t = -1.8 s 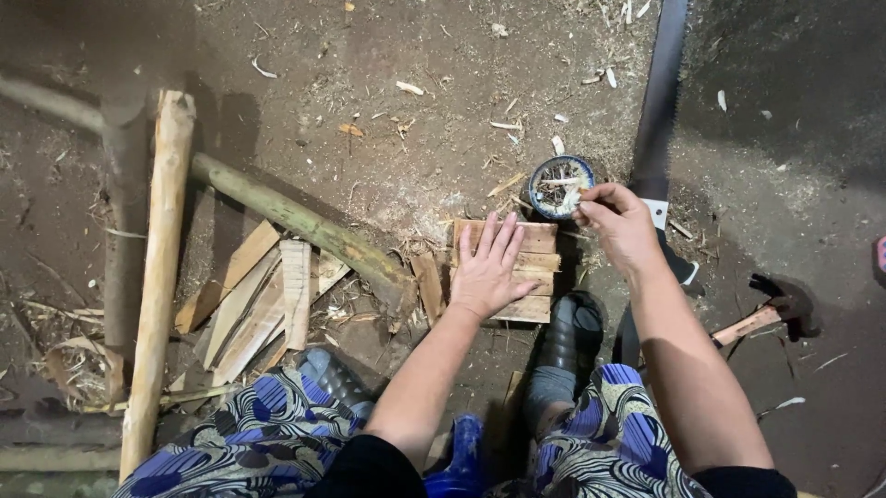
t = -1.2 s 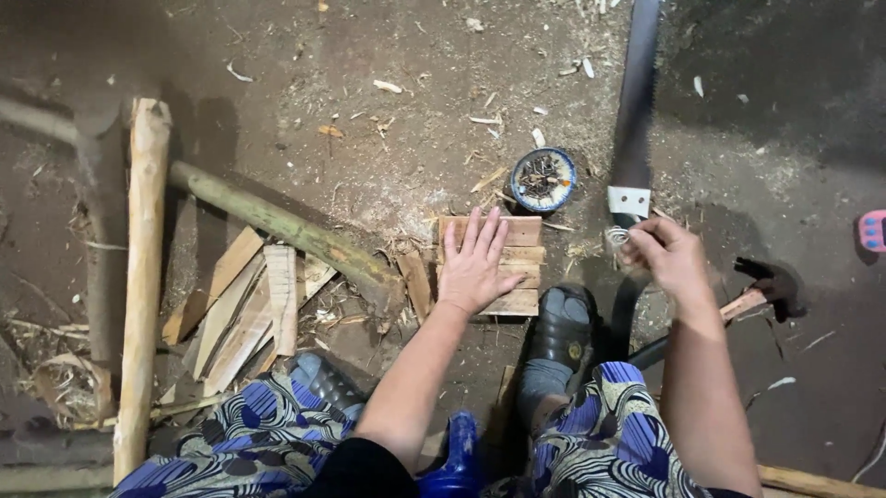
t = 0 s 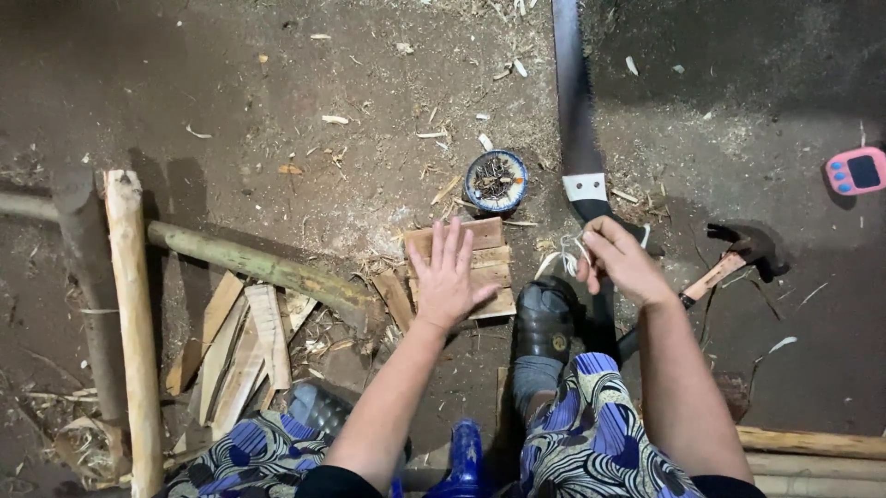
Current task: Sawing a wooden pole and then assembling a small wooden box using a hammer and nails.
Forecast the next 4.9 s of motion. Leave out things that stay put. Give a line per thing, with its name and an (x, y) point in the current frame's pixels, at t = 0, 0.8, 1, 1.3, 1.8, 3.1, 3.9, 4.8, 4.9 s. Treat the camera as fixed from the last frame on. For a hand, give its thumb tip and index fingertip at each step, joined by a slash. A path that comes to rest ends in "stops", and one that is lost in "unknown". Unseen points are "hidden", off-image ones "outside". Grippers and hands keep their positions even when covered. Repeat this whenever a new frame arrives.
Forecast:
thin white strip of shaving: (559, 259) (586, 308) stops
small metal nail: hidden hidden hidden hidden (494, 175) (506, 234) (495, 222) stops
left hand: (501, 281)/(473, 229) (579, 328)/(565, 290) (505, 273)/(477, 233) (493, 275)/(463, 227) (493, 275)/(463, 229) (500, 240)/(505, 225) (497, 231)/(495, 227) stops
right hand: (586, 234)/(582, 236) (543, 194)/(549, 192) (510, 198)/(520, 197) (503, 180)/(505, 172) (498, 177)/(503, 174) (513, 239)/(511, 240) (556, 235)/(552, 229) (568, 270)/(564, 263) (582, 277)/(579, 269)

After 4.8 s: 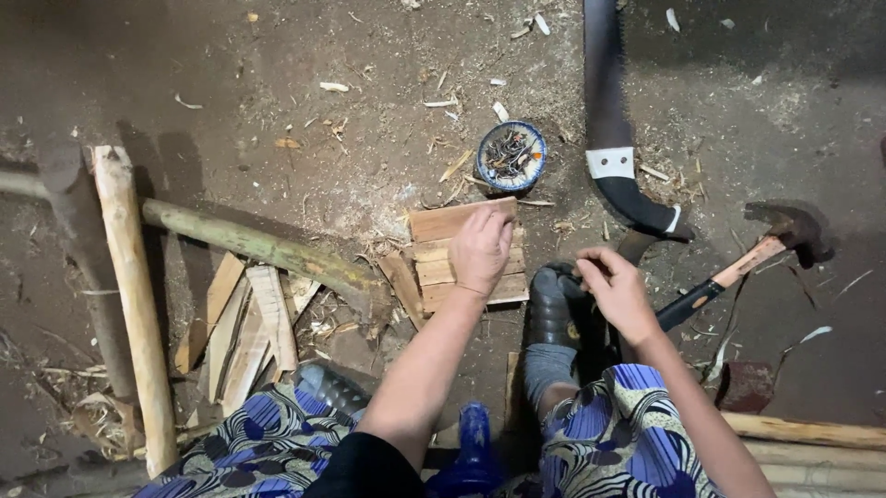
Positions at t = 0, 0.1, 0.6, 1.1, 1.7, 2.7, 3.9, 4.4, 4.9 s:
claw hammer with wooden handle: (748, 263) (748, 263) (744, 266) (790, 276) (573, 282) (569, 277) (574, 287) (571, 297) (587, 294)
left hand: (509, 222)/(509, 220) (509, 222)/(510, 218) (513, 221)/(515, 219) (508, 224)/(506, 222) (510, 220)/(509, 221) (509, 222)/(507, 223) (487, 229)/(481, 199) stops
right hand: (585, 264)/(581, 256) (599, 271)/(596, 263) (689, 286)/(735, 291) (737, 299)/(767, 293) (574, 313)/(579, 287) (572, 310)/(579, 287) (573, 319)/(583, 296) (575, 318)/(584, 300) (580, 324)/(593, 309)

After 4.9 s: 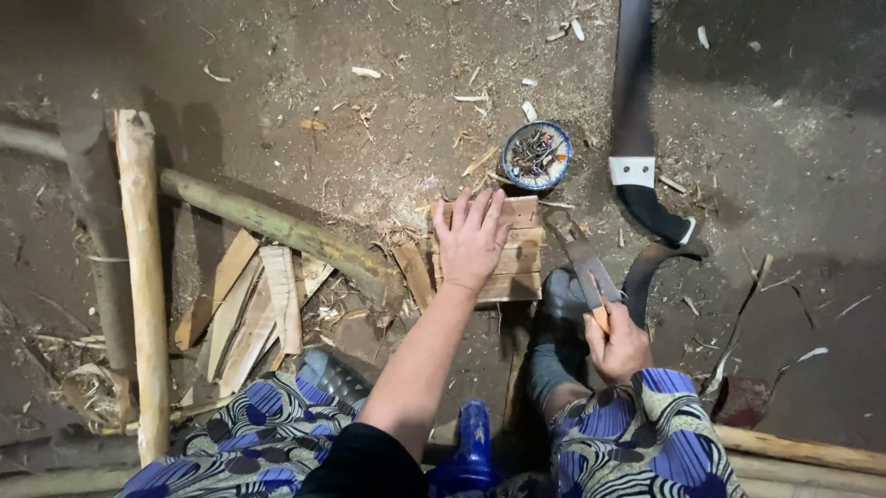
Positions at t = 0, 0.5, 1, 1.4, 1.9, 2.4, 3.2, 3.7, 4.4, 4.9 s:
claw hammer with wooden handle: (595, 293) (569, 294) (571, 296) (573, 298) (584, 291) (580, 295) (568, 279) (566, 286) (551, 290) (554, 291)
left hand: (505, 226)/(501, 194) (518, 219)/(521, 195) (527, 215)/(525, 194) (528, 215)/(525, 194) (507, 229)/(494, 192) (506, 230)/(496, 193) (506, 229)/(496, 192) (505, 227)/(494, 191) (514, 155)/(516, 149) (521, 159)/(519, 151)
right hand: (586, 323)/(599, 309) (565, 322)/(573, 307) (567, 323)/(573, 308) (568, 320)/(577, 307) (576, 319)/(586, 300) (575, 313)/(587, 303) (568, 306)/(580, 291) (566, 312)/(574, 295) (555, 317)/(560, 303) (558, 317)/(563, 303)

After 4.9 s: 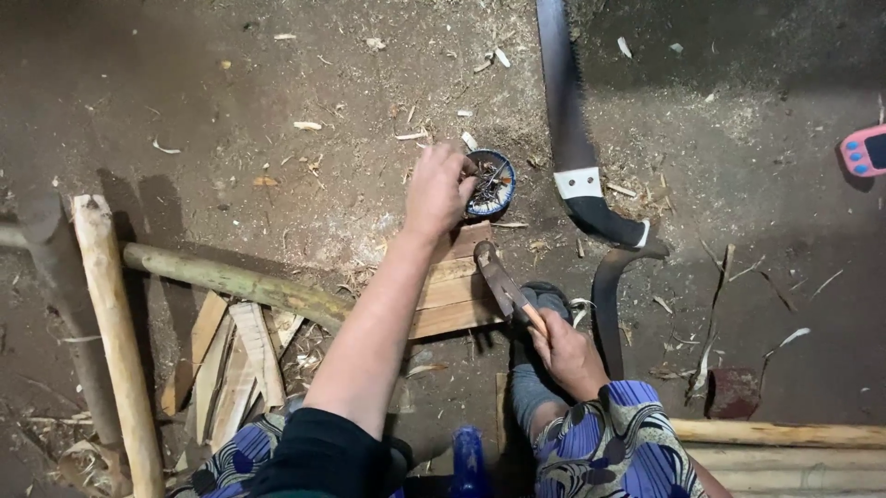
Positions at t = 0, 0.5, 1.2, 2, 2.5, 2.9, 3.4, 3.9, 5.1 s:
claw hammer with wooden handle: (525, 307) (527, 308) (528, 307) (528, 309) (531, 305) (530, 302) (533, 291) stops
small metal nail: hidden hidden hidden hidden (469, 176) (457, 188) (387, 237) (394, 253) (396, 251)
left hand: (473, 182)/(470, 174) (473, 181)/(478, 167) (459, 186)/(474, 175) (458, 184)/(454, 176) (467, 181)/(461, 169) (449, 185)/(443, 174) (383, 242)/(374, 231) (393, 262)/(394, 253) (400, 255)/(399, 250)
right hand: (531, 333)/(536, 317) (534, 333)/(539, 317) (535, 334)/(539, 317) (536, 334)/(539, 316) (541, 332)/(542, 315) (540, 329)/(542, 313) (538, 324)/(547, 310) stops

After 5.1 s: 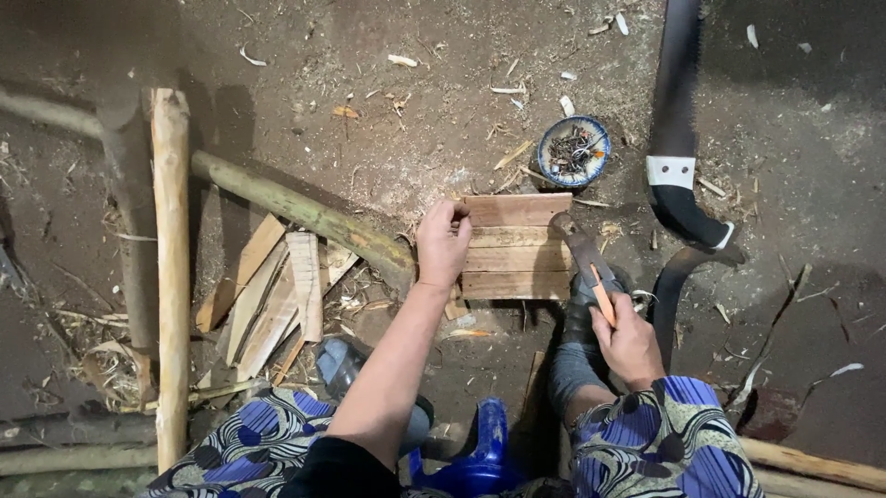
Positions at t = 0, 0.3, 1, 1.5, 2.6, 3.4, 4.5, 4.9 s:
claw hammer with wooden handle: (597, 284) (598, 284) (597, 285) (557, 276) (536, 267) (528, 267) (532, 261) (535, 274)
left hand: (466, 219)/(468, 214) (454, 210)/(451, 207) (465, 216)/(464, 213) (465, 219)/(462, 217) (467, 229)/(458, 186) stops
right hand: (593, 315)/(605, 301) (595, 314)/(606, 302) (594, 314)/(604, 301) (567, 310)/(573, 292) (547, 295)/(552, 274) (540, 293)/(545, 276) (541, 288)/(552, 280) (545, 295)/(553, 282)

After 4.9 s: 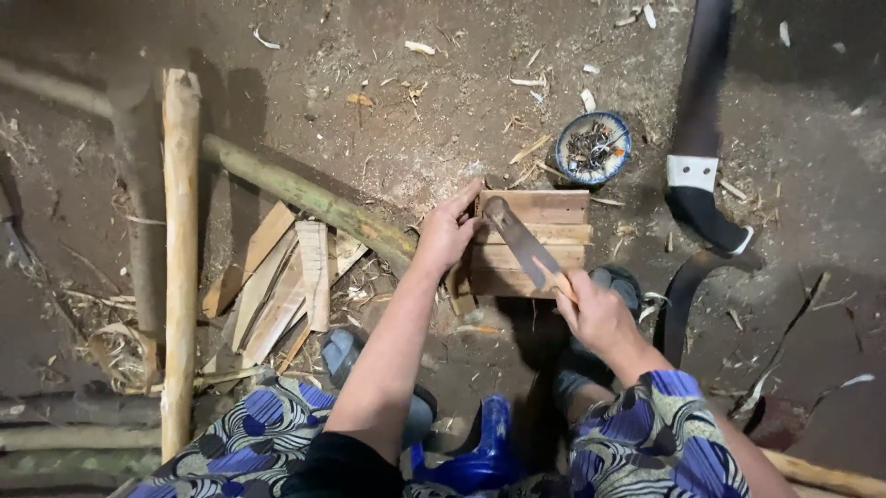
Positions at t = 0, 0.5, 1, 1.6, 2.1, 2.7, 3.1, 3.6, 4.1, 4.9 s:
claw hammer with wooden handle: (550, 274) (575, 266) (572, 272) (572, 271) (565, 271) (538, 271) (547, 283) (530, 265) (533, 258) (534, 276)
left hand: (476, 224)/(478, 183) (490, 229)/(479, 183) (488, 219)/(477, 187) (481, 213)/(476, 187) (471, 231)/(465, 197) (475, 229)/(473, 219) stops
right hand: (558, 296)/(568, 282) (576, 297)/(585, 286) (572, 301)/(583, 289) (572, 301)/(581, 289) (569, 303)/(577, 288) (551, 290)/(560, 280) stops

